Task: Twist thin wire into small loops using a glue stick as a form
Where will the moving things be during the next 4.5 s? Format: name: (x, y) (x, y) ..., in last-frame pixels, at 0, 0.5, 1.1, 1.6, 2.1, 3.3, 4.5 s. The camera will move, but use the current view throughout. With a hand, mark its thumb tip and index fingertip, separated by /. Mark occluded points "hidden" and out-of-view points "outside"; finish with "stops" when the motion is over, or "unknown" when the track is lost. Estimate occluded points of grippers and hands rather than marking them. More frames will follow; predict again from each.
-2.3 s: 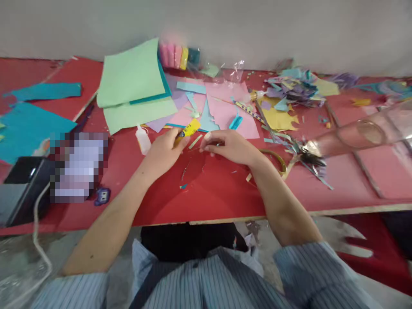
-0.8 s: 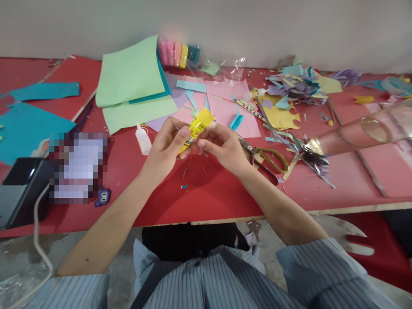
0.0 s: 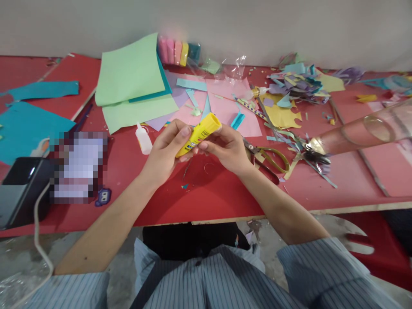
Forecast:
yellow glue stick: (199, 135) (200, 148) (198, 164) (200, 183) (201, 178) (201, 177) (177, 132)
thin silver wire: (198, 151) (197, 142) (192, 151) (187, 156) (190, 161) (189, 162) (200, 141)
left hand: (194, 125)/(187, 140) (199, 136)/(186, 145) (201, 150)/(186, 157) (199, 168)/(184, 170) (197, 161)/(188, 167) (199, 158)/(189, 170) (178, 132)/(174, 132)
right hand: (197, 147)/(200, 139) (199, 157)/(200, 149) (198, 167)/(201, 159) (199, 182)/(185, 173) (201, 174)/(195, 167) (201, 179)/(198, 171) (202, 149)/(201, 131)

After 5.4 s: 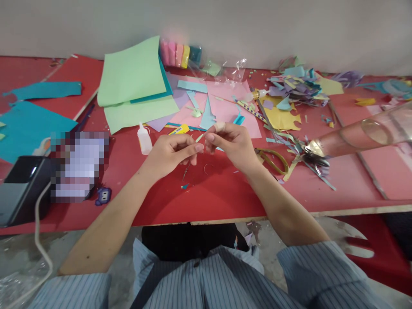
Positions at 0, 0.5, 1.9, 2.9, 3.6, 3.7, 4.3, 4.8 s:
thin silver wire: (202, 143) (200, 140) (210, 134) (203, 149) (202, 149) (203, 147) (207, 134) (206, 133)
left hand: (208, 148)/(194, 160) (205, 141)/(201, 151) (195, 161)/(194, 165) (196, 145)/(200, 138) (199, 145)/(201, 142) (200, 140)/(201, 139) (208, 134)/(202, 124) (207, 134)/(202, 125)
right hand: (203, 137)/(205, 140) (205, 137)/(206, 137) (213, 127)/(213, 128) (202, 145)/(203, 139) (201, 148)/(206, 149) (201, 143)/(207, 144) (213, 127)/(215, 130) (211, 128)/(211, 130)

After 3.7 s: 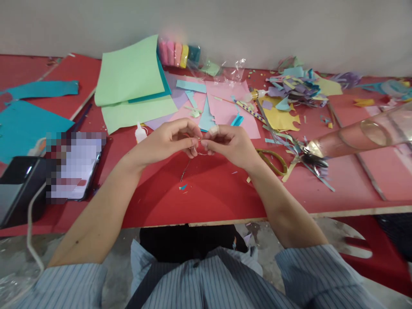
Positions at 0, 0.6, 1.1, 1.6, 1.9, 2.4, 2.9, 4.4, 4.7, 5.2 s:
thin silver wire: (201, 148) (205, 134) (205, 133) (205, 134) (206, 135) (206, 136) (208, 136) (200, 139) (199, 141) (198, 145)
left hand: (198, 141)/(199, 140) (207, 135)/(200, 124) (205, 135)/(201, 125) (205, 135)/(200, 126) (205, 136)/(201, 125) (207, 136)/(204, 121) (206, 137)/(205, 135) (196, 144)/(198, 141) (194, 146)/(197, 144) (195, 148)/(199, 135)
right hand: (199, 144)/(205, 145) (211, 128)/(213, 131) (209, 128)/(210, 130) (210, 129)/(210, 132) (212, 128)/(212, 132) (209, 127)/(212, 131) (212, 127)/(213, 131) (203, 134)/(204, 136) (200, 137)/(203, 139) (199, 140)/(202, 142)

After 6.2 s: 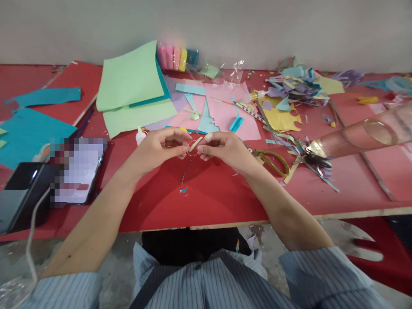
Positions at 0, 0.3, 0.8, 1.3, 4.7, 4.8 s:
left hand: (190, 149)/(191, 140) (193, 146)/(189, 141) (196, 148)/(193, 145) (195, 148)/(194, 146) (195, 157)/(192, 155) (196, 157)/(193, 154)
right hand: (193, 150)/(200, 149) (195, 151)/(202, 149) (198, 152)/(201, 152) (198, 151)/(201, 153) (252, 108)/(237, 108) (218, 129)/(218, 136)

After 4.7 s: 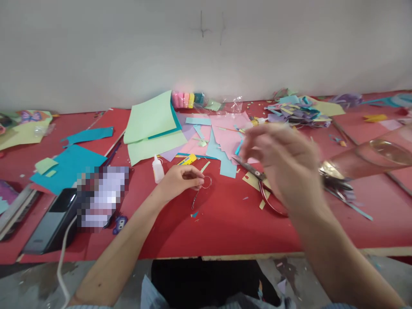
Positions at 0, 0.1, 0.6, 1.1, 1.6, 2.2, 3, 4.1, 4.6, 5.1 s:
thin silver wire: (206, 182) (206, 181) (206, 177) (206, 177) (207, 178) (207, 177) (210, 173) (207, 175) stops
left hand: (205, 181)/(202, 179) (206, 181)/(203, 178) (207, 177)/(202, 174) (206, 175)/(202, 172) (206, 177)/(202, 172) (206, 177)/(203, 172) (208, 178)/(206, 176) (201, 173)/(202, 177) (199, 173)/(199, 177) (204, 171)/(203, 180)
right hand: (249, 142)/(238, 140) (223, 157)/(224, 163) (205, 175)/(209, 179) (207, 177)/(207, 184) (211, 176)/(211, 181) (211, 174)/(212, 180) (213, 170)/(215, 177) (208, 172)/(210, 180) (207, 173)/(210, 180) (207, 173)/(210, 177)

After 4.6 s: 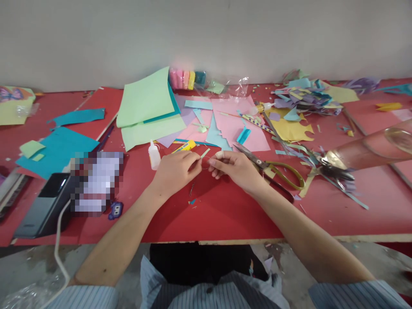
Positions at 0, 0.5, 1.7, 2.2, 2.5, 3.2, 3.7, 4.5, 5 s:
left hand: (198, 160)/(197, 165) (203, 158)/(202, 167) (207, 160)/(203, 170) (204, 161)/(202, 170) (201, 161)/(200, 169) (203, 159)/(202, 166) (205, 158)/(204, 163) (201, 158)/(202, 163) (195, 159)/(195, 163)
right hand: (206, 160)/(210, 168) (207, 160)/(209, 164) (211, 157)/(215, 164) (207, 160)/(214, 166) (207, 160)/(213, 166) (206, 163)/(209, 162) (209, 160)/(211, 161) (209, 162)/(211, 163) (204, 168)/(208, 168)

